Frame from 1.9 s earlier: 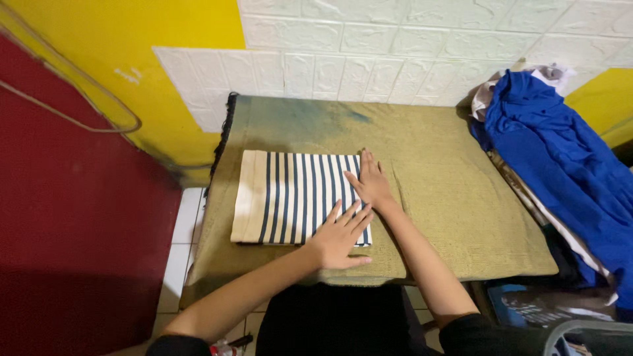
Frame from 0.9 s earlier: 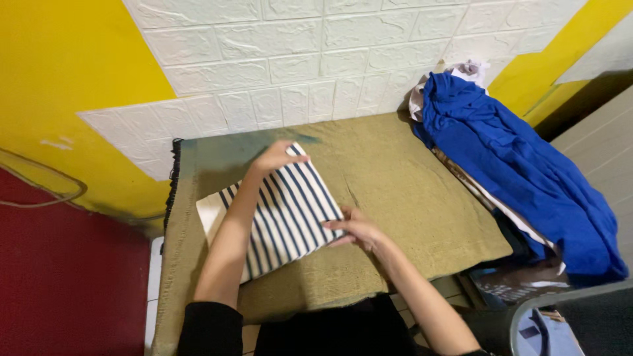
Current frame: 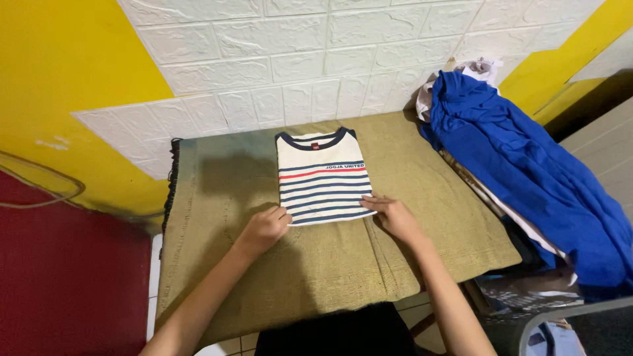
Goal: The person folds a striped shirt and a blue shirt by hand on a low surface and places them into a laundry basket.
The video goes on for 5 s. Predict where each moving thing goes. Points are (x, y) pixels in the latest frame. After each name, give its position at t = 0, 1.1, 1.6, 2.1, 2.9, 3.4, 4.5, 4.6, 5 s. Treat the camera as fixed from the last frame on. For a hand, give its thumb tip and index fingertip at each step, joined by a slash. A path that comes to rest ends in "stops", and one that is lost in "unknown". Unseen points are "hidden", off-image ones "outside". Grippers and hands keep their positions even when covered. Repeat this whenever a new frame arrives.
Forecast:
cream and navy striped shirt: (323, 180) (324, 187) (325, 187) (326, 188) (327, 187) (326, 188) (325, 186) (325, 187) (331, 191)
left hand: (286, 216)/(288, 217) (289, 222)/(281, 228) (293, 207)/(281, 215) (292, 207)/(283, 214) (281, 172)/(279, 179) (281, 147)/(276, 159) (278, 138)/(275, 140) (277, 138)/(274, 139) (286, 139)/(283, 137)
right hand: (379, 214)/(361, 202) (375, 206)/(375, 196) (313, 229)/(315, 226) (366, 183)/(360, 183) (367, 168)/(372, 174) (360, 145)/(366, 150) (357, 132)/(361, 134) (359, 131)/(362, 134) (365, 136)/(365, 133)

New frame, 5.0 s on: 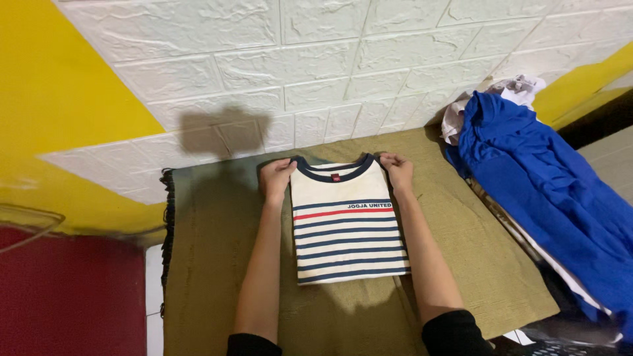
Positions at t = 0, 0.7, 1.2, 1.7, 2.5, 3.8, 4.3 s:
cream and navy striped shirt: (345, 220) (347, 214) (340, 210) (340, 221) (341, 222) (366, 243) (409, 245)
left hand: (296, 162)/(292, 158) (298, 174)/(294, 183) (298, 193)/(293, 204) (301, 256)/(293, 245) (342, 234)/(329, 207) (404, 292)/(405, 283) (389, 219)/(421, 214)
right hand: (383, 158)/(382, 155) (383, 173)/(386, 176) (381, 195)/(385, 199) (391, 240)/(393, 235) (346, 231)/(353, 207) (406, 250)/(387, 241) (445, 220)/(428, 210)

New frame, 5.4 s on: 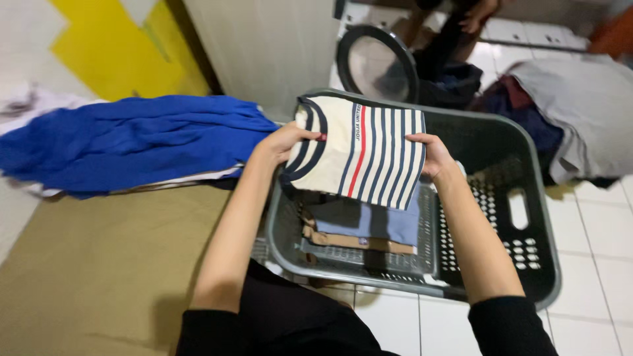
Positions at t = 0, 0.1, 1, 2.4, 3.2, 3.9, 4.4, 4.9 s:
cream and navy striped shirt: (358, 152) (374, 157) (380, 200) (345, 194) stops
blue long-sleeved shirt: (133, 141) (133, 141) (133, 141) (133, 141) (133, 141) (190, 129) (166, 123) (94, 134)
left hand: (320, 134)/(327, 128) (340, 142)/(346, 134) (353, 199)/(337, 194) (320, 115)/(317, 111) (112, 164)/(108, 165) (79, 167)/(55, 166) (46, 156)/(45, 155) outside
right hand: (410, 137)/(396, 137) (419, 146)/(408, 147) (420, 202)/(416, 198) (327, 119)/(329, 118) (87, 148)/(87, 144) (70, 147)/(68, 139) (71, 85)/(67, 80) (94, 75)/(77, 65)

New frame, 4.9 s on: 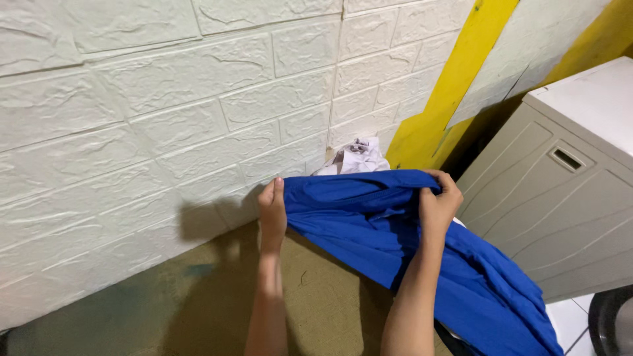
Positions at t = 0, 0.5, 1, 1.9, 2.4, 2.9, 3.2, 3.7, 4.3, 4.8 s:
blue long-sleeved shirt: (405, 237) (398, 264) (294, 341) outside (271, 337) (362, 255) (338, 278) (286, 312) outside (211, 332)
left hand: (278, 179)/(289, 197) (285, 236)/(282, 219) (124, 272)/(121, 252) (155, 353)/(140, 327) (214, 266)/(221, 245) (296, 213)/(300, 191) (223, 255)/(237, 236) (143, 275)/(158, 264) (65, 312)/(63, 290) (77, 321)/(55, 314)
right hand: (429, 185)/(426, 172) (428, 202)/(426, 191) (375, 224)/(367, 218) (244, 336)/(246, 296) (310, 301)/(310, 280) (400, 311)/(392, 277) (324, 327)/(323, 311) outside outside outside

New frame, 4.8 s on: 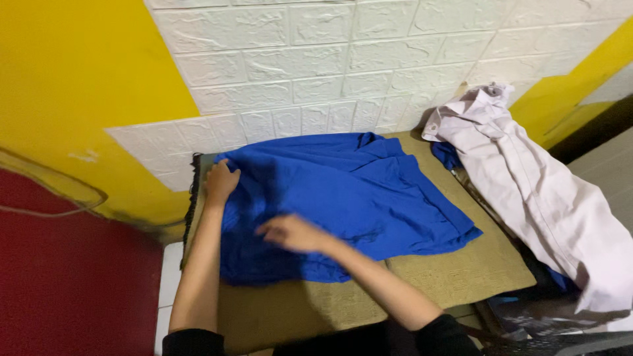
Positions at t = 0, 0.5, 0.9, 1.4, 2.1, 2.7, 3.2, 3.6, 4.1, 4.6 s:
blue long-sleeved shirt: (334, 206) (321, 219) (316, 215) (329, 206) (333, 199) (331, 197) (328, 197) (336, 191) (327, 187) (330, 199)
left hand: (237, 171)/(223, 162) (234, 165)/(224, 172) (213, 155)/(210, 148) (266, 164)/(230, 145) (325, 251)/(324, 220) (338, 231)/(335, 217) (338, 236)/(340, 239) (289, 183)/(295, 180) (336, 215)/(340, 201) (311, 268)/(314, 253)
right hand: (267, 239)/(260, 233) (379, 153)/(389, 153) (400, 136)/(402, 132) (395, 137)/(416, 114) (392, 233)/(386, 207) (401, 227)/(410, 217) (423, 220)/(428, 220) (429, 172)/(419, 157) (425, 225)/(424, 214) (449, 244)/(444, 235)

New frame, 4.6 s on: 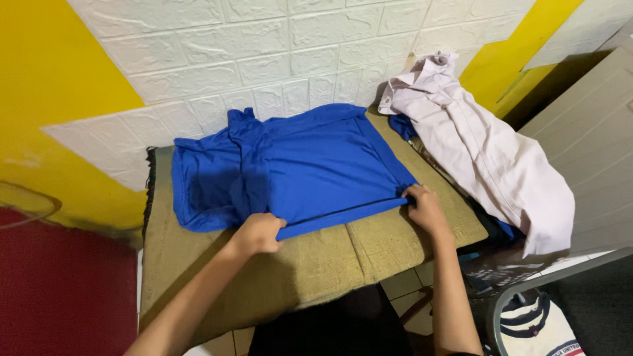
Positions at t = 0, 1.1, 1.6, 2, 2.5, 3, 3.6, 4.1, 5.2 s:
blue long-sleeved shirt: (292, 173) (302, 189) (295, 187) (290, 193) (295, 187) (300, 192) (306, 195) (306, 193) (291, 178)
left hand: (279, 243)/(281, 229) (274, 270)/(280, 266) (367, 198)/(369, 197) (409, 201)/(415, 194) (399, 196)/(405, 188) (384, 174)/(385, 161) (357, 125)/(360, 120) (346, 128)/(348, 115) (376, 131)/(370, 114)
right hand: (411, 206)/(405, 197) (434, 228)/(421, 219) (423, 208)/(431, 202) (419, 213)/(430, 213) (420, 219)/(426, 215) (420, 217)/(426, 208) (420, 221)/(424, 213) (420, 218)/(423, 211) (434, 213)/(439, 207)

